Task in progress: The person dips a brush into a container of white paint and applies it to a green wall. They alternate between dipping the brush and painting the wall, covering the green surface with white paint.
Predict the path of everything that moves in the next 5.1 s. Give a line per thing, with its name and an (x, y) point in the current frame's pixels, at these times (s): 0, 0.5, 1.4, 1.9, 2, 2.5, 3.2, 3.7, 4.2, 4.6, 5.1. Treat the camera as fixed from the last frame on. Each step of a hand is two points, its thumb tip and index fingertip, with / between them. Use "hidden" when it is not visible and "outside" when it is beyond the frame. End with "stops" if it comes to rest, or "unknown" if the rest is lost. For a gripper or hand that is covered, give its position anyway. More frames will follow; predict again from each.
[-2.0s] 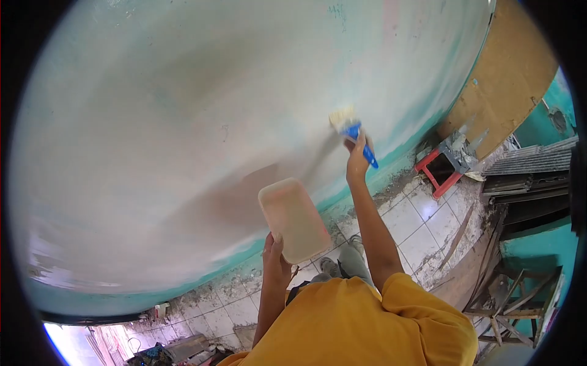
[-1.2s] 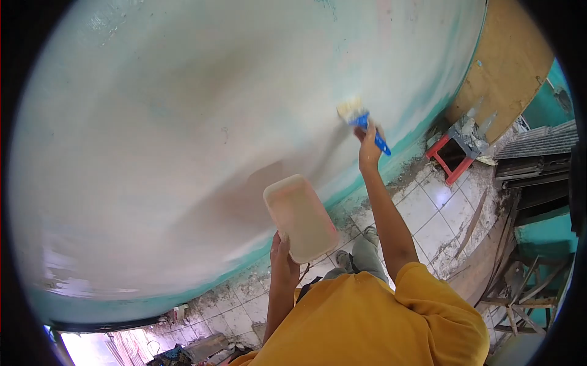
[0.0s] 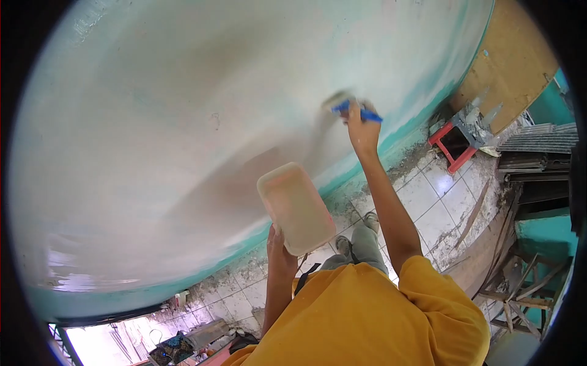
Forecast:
blue-handled paintbrush: (349, 108) (337, 139) (352, 219) (365, 251) (368, 259) (364, 263) (282, 247) (280, 230) (308, 122) (323, 154) (310, 121)
pink plastic paint container: (295, 209) (289, 216) (302, 214) (325, 245) (328, 251) (315, 258) (249, 250) (249, 252) (246, 248) (252, 253) (254, 256)
left hand: (278, 227)/(285, 214) (274, 235)/(280, 221) (295, 237)/(290, 220) (327, 269)/(308, 246) (331, 275)/(310, 250) (314, 282)/(299, 258) (241, 269)/(239, 247) (238, 270)/(239, 248) (232, 265)/(237, 248) (238, 271)/(242, 257) (242, 277)/(244, 260)
right hand: (353, 100)/(350, 104) (346, 139)/(344, 135) (357, 212)/(351, 209) (363, 249)/(363, 247) (366, 253)/(371, 257) (366, 254)/(362, 254) (280, 239)/(284, 240) (278, 221)/(284, 220) (321, 129)/(319, 119) (331, 151)/(329, 155) (323, 125)/(320, 121)

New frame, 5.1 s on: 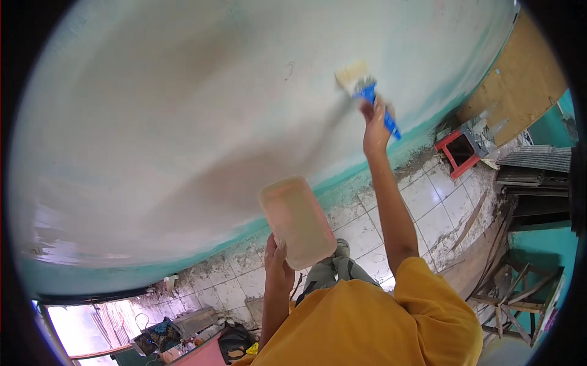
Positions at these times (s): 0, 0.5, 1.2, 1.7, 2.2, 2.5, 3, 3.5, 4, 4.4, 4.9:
blue-handled paintbrush: (368, 94) (371, 87) (356, 153) (363, 120) (360, 126) (357, 140) (365, 118) (358, 145) (362, 72) (345, 116) (330, 119)
pink plastic paint container: (297, 222) (296, 232) (286, 241) (294, 240) (302, 243) (298, 251) (321, 256) (319, 264) (282, 263) (262, 266) (255, 267)
left hand: (283, 244)/(282, 228) (282, 254)/(282, 236) (273, 261)/(273, 245) (280, 259)/(280, 244) (288, 261)/(288, 247) (285, 267)/(286, 252) (310, 274)/(310, 259) (308, 283)/(307, 268) (268, 282)/(270, 265) (247, 283)/(252, 266) (241, 285)/(246, 267)
right hand: (381, 100)/(375, 97) (392, 87)/(378, 85) (365, 152)/(360, 154) (379, 135)/(372, 128) (374, 140)/(369, 135) (367, 155)/(364, 148) (379, 135)/(373, 128) (370, 152)/(365, 150) (392, 91)/(380, 83) (360, 118)/(355, 116) (351, 134)/(342, 126)

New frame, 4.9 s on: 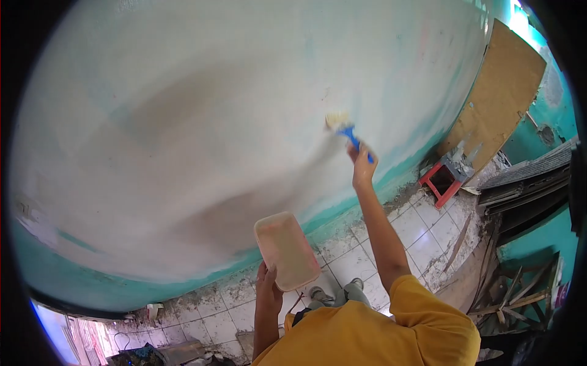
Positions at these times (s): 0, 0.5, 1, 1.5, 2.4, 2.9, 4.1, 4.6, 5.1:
blue-handled paintbrush: (348, 133) (359, 69) (353, 134) (341, 142) (328, 177) (316, 124) (310, 165) (306, 171) (321, 229)
pink plastic paint container: (286, 251) (286, 248) (287, 246) (294, 244) (286, 236) (252, 242) (248, 249) (263, 230) (293, 229)
left hand: (273, 267)/(274, 255) (272, 264)/(273, 251) (273, 262)/(273, 250) (282, 260)/(281, 249) (273, 253)/(272, 242) (237, 255)/(241, 246) (231, 263)/(237, 252) (248, 246)/(251, 235) (289, 248)/(276, 234)
right hand: (363, 143)/(355, 139) (381, 78)/(370, 74) (366, 135)/(358, 134) (356, 152)/(348, 149) (340, 177)/(335, 176) (341, 137)/(331, 133) (325, 166)/(319, 166) (332, 167)/(327, 173) (325, 211)/(329, 221)

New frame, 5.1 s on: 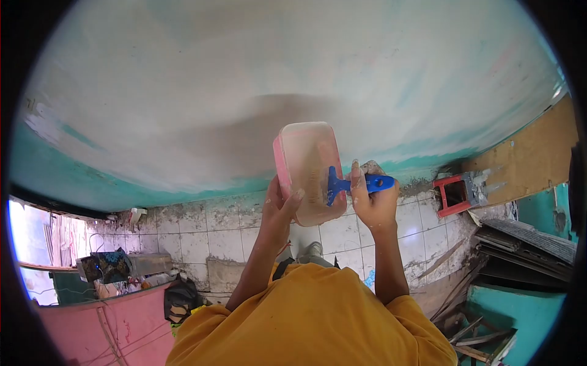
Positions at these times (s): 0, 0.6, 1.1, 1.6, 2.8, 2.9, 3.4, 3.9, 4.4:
blue-handled paintbrush: (341, 185) (369, 176) (382, 160) (383, 146) outside (265, 10) outside (244, 41) (263, 117)
pink plastic paint container: (309, 173) (314, 175) (318, 183) (311, 180) (252, 150) (249, 150) (244, 156) (230, 171) (229, 205)
left hand: (299, 193)/(289, 172) (304, 197)/(295, 179) (312, 202)/(300, 185) (300, 199)/(293, 185) (235, 169)/(242, 157) (232, 168)/(240, 157) (227, 174)/(236, 163) (215, 191)/(224, 179) (219, 228)/(224, 212)
right hand: (354, 168)/(353, 181) (397, 159)/(386, 171) (411, 143)/(399, 158) (407, 149)/(401, 155) outside (294, 40)/(273, 18) outside (264, 50)/(256, 40) (272, 127)/(265, 120)

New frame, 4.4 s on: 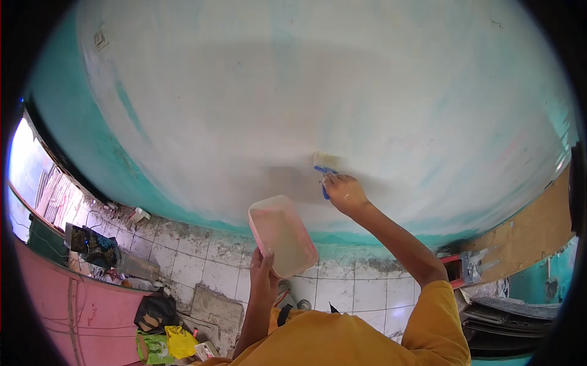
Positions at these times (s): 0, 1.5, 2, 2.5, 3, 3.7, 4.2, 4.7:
blue-handled paintbrush: (326, 172) (308, 180) (308, 147) (297, 205) (297, 180) (289, 160) (282, 212) (286, 212)
pink plastic paint container: (283, 235) (225, 209) (223, 212) (222, 217) (218, 220) (211, 222) (213, 238) (215, 253)
left hand: (271, 253)/(272, 241) (207, 211)/(218, 210) (205, 214)/(216, 214) (204, 220)/(214, 218) (200, 222)/(211, 221) (194, 228)/(204, 224) (197, 244)/(205, 240) (201, 259)/(208, 254)
right hand: (330, 182)/(326, 174) (313, 194)/(312, 189) (313, 162)/(314, 158) (301, 210)/(299, 209) (299, 193)/(301, 189) (291, 177)/(293, 171) (285, 216)/(285, 215) (288, 219)/(289, 216)

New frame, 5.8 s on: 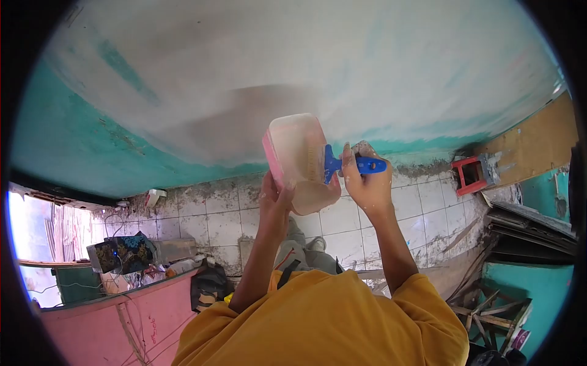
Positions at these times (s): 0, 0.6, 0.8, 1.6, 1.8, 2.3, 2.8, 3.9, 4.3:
blue-handled paintbrush: (337, 164) (319, 128) (329, 126) (357, 102) (352, 56) outside hidden (270, 63) outside
pink plastic paint container: (301, 163) (282, 133) (283, 129) (315, 110) (312, 116) (273, 111) (234, 113) (215, 131) (215, 135)
left hand: (290, 184)/(280, 166) (271, 153)/(266, 137) (268, 144)/(268, 134) (301, 123)/(303, 118) (297, 126)/(301, 122) (256, 126)/(265, 122) (216, 126)/(229, 121) (197, 144)/(210, 137) (197, 149)/(209, 142)
right hand: (346, 152)/(351, 162) (336, 107)/(334, 125) (351, 112)/(348, 123) (363, 93)/(350, 94) (354, 48)/(345, 49) outside unknown

